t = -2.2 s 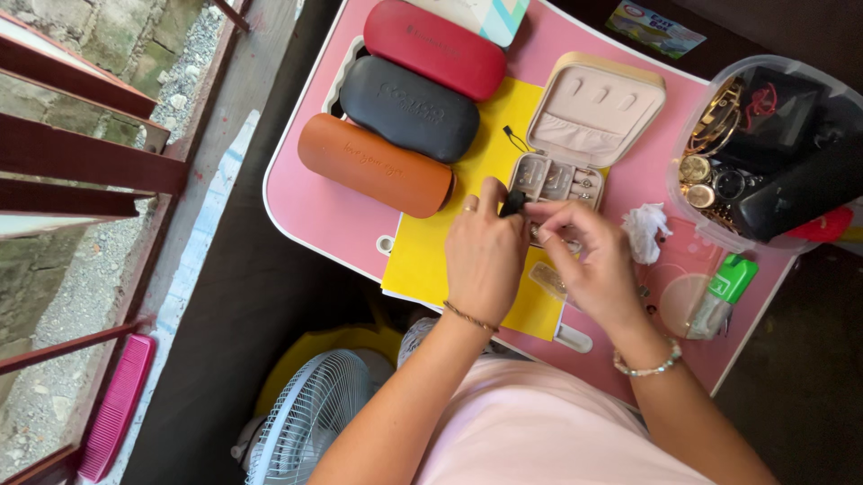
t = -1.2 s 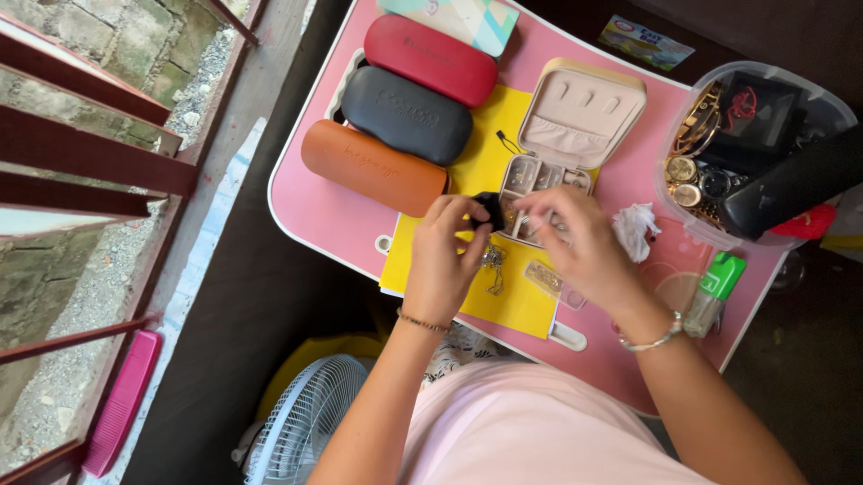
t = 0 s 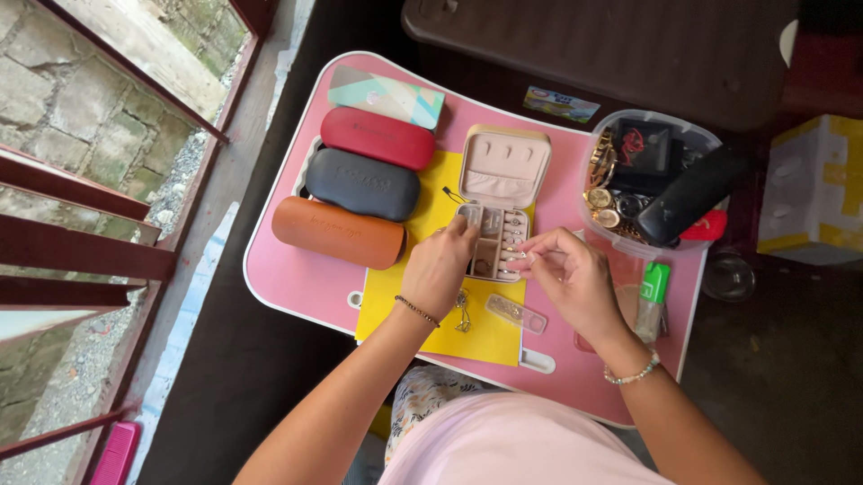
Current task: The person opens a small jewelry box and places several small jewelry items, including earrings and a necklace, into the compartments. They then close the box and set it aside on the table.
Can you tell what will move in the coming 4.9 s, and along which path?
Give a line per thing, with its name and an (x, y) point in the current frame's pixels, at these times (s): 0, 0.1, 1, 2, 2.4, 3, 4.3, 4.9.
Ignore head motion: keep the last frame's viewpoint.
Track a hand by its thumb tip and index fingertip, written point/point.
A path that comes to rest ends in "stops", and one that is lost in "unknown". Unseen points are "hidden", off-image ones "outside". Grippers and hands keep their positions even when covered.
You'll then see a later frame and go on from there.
small earring: (518, 252) (522, 253) (518, 265) (531, 224) (525, 222) (505, 225) (510, 228) hidden
left hand: (457, 256)/(465, 243) (459, 257)/(463, 255) (509, 268)/(516, 258) (496, 250)/(504, 233) (512, 232)/(504, 235) (497, 245)/(488, 242) (498, 240)/(495, 224) (494, 244)/(495, 227)
right hand: (532, 258)/(528, 256) (533, 256)/(530, 255) (526, 270)/(522, 265) (538, 231)/(540, 228) (528, 224)/(533, 222) (508, 225)/(513, 223) (514, 236)/(514, 222) (522, 234)/(514, 220)

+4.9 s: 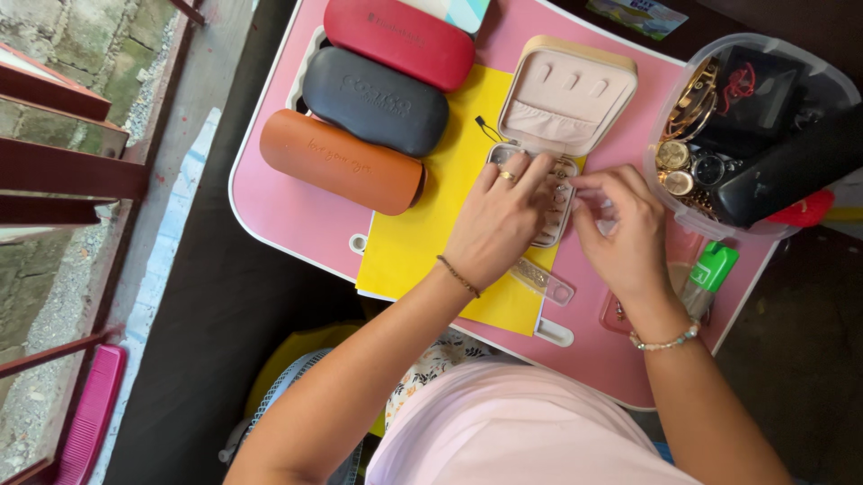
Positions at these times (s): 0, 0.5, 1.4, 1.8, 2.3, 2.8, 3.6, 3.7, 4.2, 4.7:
beige jewelry box: (553, 143) (546, 162) stops
thin silver chain necklace: (474, 246) (474, 246) (480, 265) (473, 262) (474, 266) (536, 252) (559, 220) (562, 215) (579, 159) (535, 143)
silver pendant necklace: (474, 265) (474, 265) (474, 265) (474, 265) (476, 265) (467, 288) (444, 309) (444, 309) (438, 212) (399, 238)
small clear plastic case: (545, 282) (548, 275) (568, 279) (554, 289) (549, 295) (545, 301) stops
left hand: (540, 212)/(544, 189) (440, 253)/(450, 223) (471, 276)/(469, 248) (463, 278)/(463, 246) (458, 271)/(457, 260) (516, 270)/(532, 248) (532, 217)/(526, 214) (512, 219)/(509, 208) (445, 104)/(451, 123) (518, 152)/(539, 158)
right hand: (577, 202)/(572, 184) (571, 297)/(579, 276) (585, 312)/(594, 276) (554, 313)/(560, 292) (494, 301)/(502, 296) (560, 255)/(548, 248) (588, 234)/(571, 245) (603, 236)/(590, 255) (775, 253)/(751, 280) (538, 179)/(543, 107)

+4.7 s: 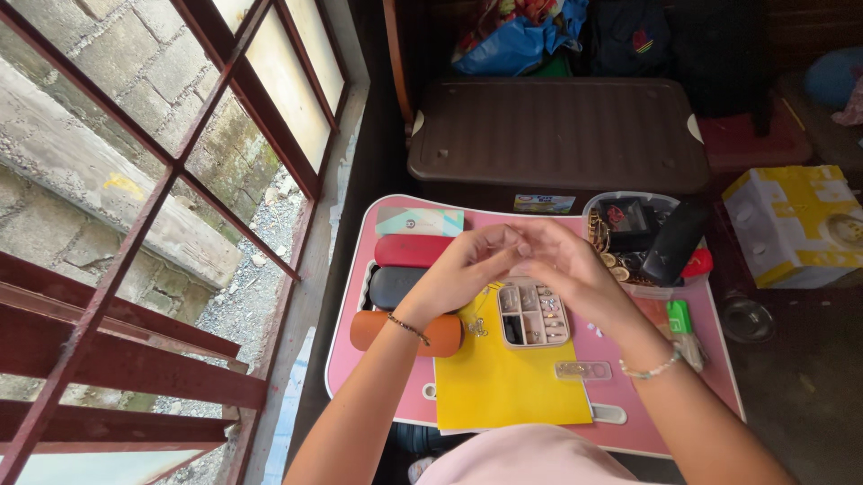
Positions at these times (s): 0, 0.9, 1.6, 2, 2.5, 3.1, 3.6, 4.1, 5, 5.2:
thin silver chain necklace: (522, 249) (530, 228) (513, 235) (489, 217) (459, 206) (454, 184) (414, 153) (485, 192) (471, 206) (467, 205)
silver pendant necklace: (479, 323) (476, 313) (480, 320) (483, 317) (486, 303) (483, 323) (483, 319) (484, 335) stops
left hand: (517, 254)/(527, 255) (467, 240)/(480, 233) (510, 227)/(524, 206) (489, 168)/(504, 147) (427, 115)/(438, 102) (434, 100)/(441, 81) (421, 67)/(429, 46) (469, 122)/(489, 112) (424, 134)/(431, 116) (405, 133)/(413, 121)
right hand: (531, 261)/(517, 235) (610, 224)/(608, 234) (531, 247)/(504, 219) (493, 266)/(476, 280) (492, 296)/(479, 288) (500, 306)/(495, 307) (494, 340)/(494, 341) (530, 193)/(503, 167) (535, 266)/(510, 282) (541, 275)/(521, 294)

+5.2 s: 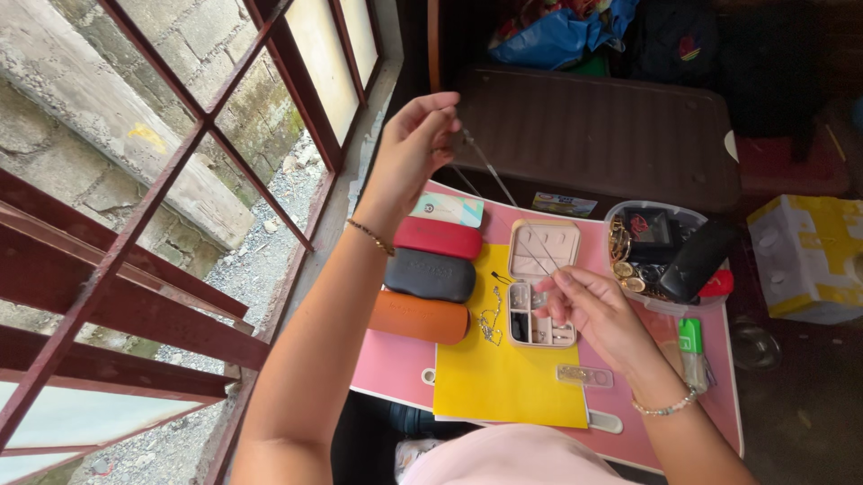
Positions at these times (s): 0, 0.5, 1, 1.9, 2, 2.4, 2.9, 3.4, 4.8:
thin silver chain necklace: (499, 193) (505, 232) (526, 254) (569, 210) (578, 201) (570, 220) (545, 228) (527, 238) (532, 249)
left hand: (448, 110)/(457, 99) (440, 163)/(449, 162) (454, 200)/(463, 202) (532, 238)/(532, 233) (524, 250)/(522, 233) (520, 280)/(518, 255) (533, 282)/(526, 264) (536, 253)/(507, 254) (539, 261)/(528, 228)
right hand: (562, 275)/(538, 291) (581, 297)/(551, 285) (612, 299)/(594, 278) (614, 171)/(601, 169) (610, 167)/(598, 165) (583, 166)/(572, 164) (560, 190)/(552, 188) (543, 215)/(540, 207) (535, 233)/(536, 229)

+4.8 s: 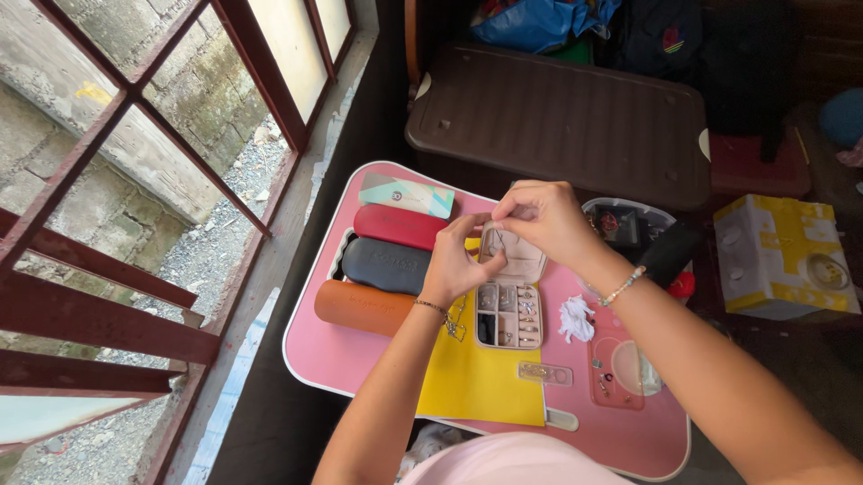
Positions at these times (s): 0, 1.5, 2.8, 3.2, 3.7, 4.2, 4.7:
thin silver chain necklace: (495, 240) (500, 233) (517, 240) (515, 243) (515, 249) (515, 266) (519, 270)
left hand: (501, 252)/(493, 217) (498, 236)/(489, 216) (495, 238)/(485, 231) (497, 233)/(478, 214) (499, 282)/(497, 265) (503, 280)/(499, 272) (502, 285)/(502, 277)
right hand: (498, 223)/(499, 220) (514, 212)/(512, 208) (537, 241)/(556, 236) (529, 260)/(553, 257) (527, 256)/(524, 248) (537, 268)/(527, 257) (536, 281)/(528, 257)

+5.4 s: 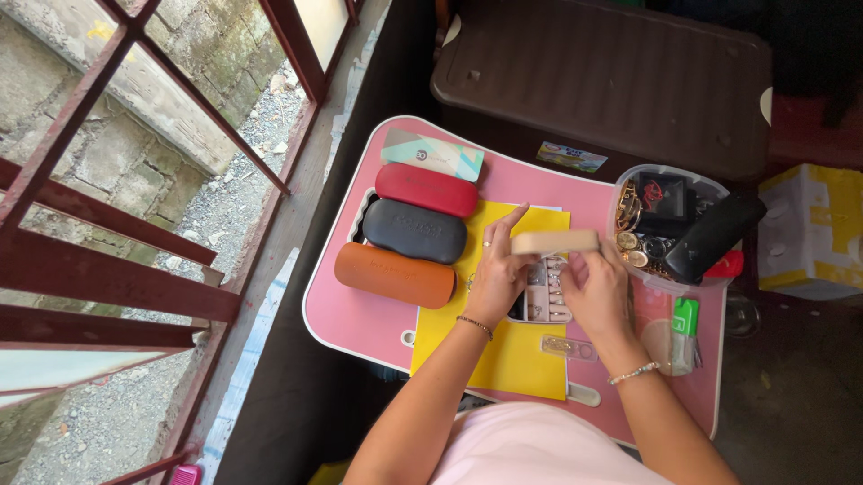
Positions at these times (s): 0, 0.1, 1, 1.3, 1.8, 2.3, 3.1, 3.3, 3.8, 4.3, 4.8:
thin silver chain necklace: hidden hidden (539, 221) (542, 226) (552, 224) (558, 223) (562, 231) stops
left hand: (528, 266)/(534, 261) (525, 266)/(539, 255) (523, 264)/(536, 244) (525, 262)/(538, 243) (540, 238)/(528, 238) (539, 231)/(532, 238) (529, 223)/(528, 209) (524, 216)/(516, 210) (522, 239)/(512, 245) (533, 216)/(523, 214) (534, 220)/(525, 219)
right hand: (568, 266)/(572, 247) (562, 264)/(570, 257) (537, 224)/(545, 220) (551, 234)/(558, 227) (541, 246)/(547, 243) (535, 257)/(543, 253) (574, 226)/(587, 207) (572, 229)/(586, 207) (565, 240)/(586, 207) (562, 237)/(590, 213) (537, 230)/(575, 205)

